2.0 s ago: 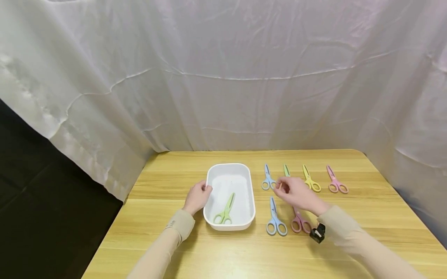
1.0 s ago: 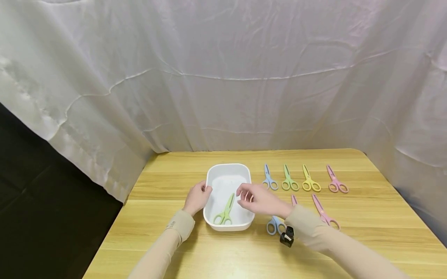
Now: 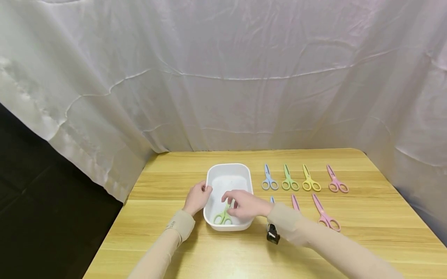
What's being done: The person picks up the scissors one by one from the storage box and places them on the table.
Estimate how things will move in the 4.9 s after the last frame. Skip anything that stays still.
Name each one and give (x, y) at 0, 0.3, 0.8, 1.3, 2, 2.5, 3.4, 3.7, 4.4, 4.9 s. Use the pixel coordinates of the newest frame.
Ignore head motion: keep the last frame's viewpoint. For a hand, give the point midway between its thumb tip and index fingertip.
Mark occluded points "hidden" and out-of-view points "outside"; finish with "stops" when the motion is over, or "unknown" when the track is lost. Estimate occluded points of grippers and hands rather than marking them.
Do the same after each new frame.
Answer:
right hand: (227, 207) (223, 206) (220, 206) (223, 210) (222, 217) (224, 217) (224, 210) (223, 212) (225, 211) (223, 207)

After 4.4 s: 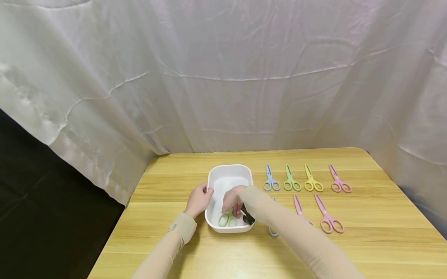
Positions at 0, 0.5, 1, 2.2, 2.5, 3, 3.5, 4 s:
light green scissors: (228, 215) (227, 211) (227, 210) (227, 206) (226, 203) (223, 194) (224, 191) (224, 188)
right hand: (226, 213) (225, 208) (222, 205) (226, 201) (225, 196) (222, 191) (224, 188) (223, 185)

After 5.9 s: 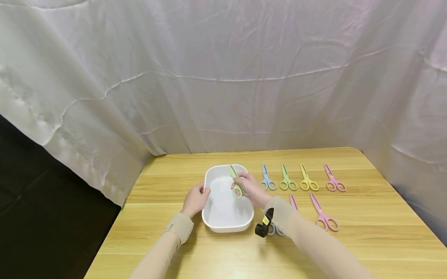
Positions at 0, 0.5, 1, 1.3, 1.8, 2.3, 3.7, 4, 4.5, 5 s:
light green scissors: (237, 182) (247, 181) (258, 185) (263, 186) (275, 187) (290, 188) (329, 192) (337, 195) (345, 200) (346, 208)
right hand: (234, 179) (244, 178) (255, 182) (261, 184) (272, 184) (286, 184) (326, 189) (331, 189) (342, 195) (345, 203)

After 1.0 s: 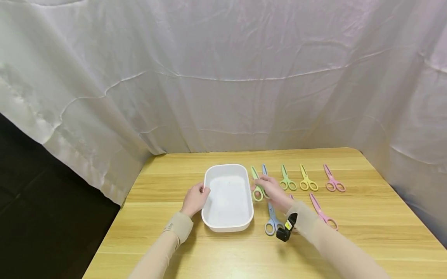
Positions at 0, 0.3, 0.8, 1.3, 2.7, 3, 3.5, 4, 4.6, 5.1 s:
light green scissors: (258, 185) (263, 186) (275, 187) (290, 188) (329, 192) (336, 195) (344, 200) (346, 208) (348, 212) (349, 213)
right hand: (255, 182) (260, 184) (272, 184) (286, 184) (326, 189) (331, 190) (341, 196) (344, 204) (347, 207) (348, 208)

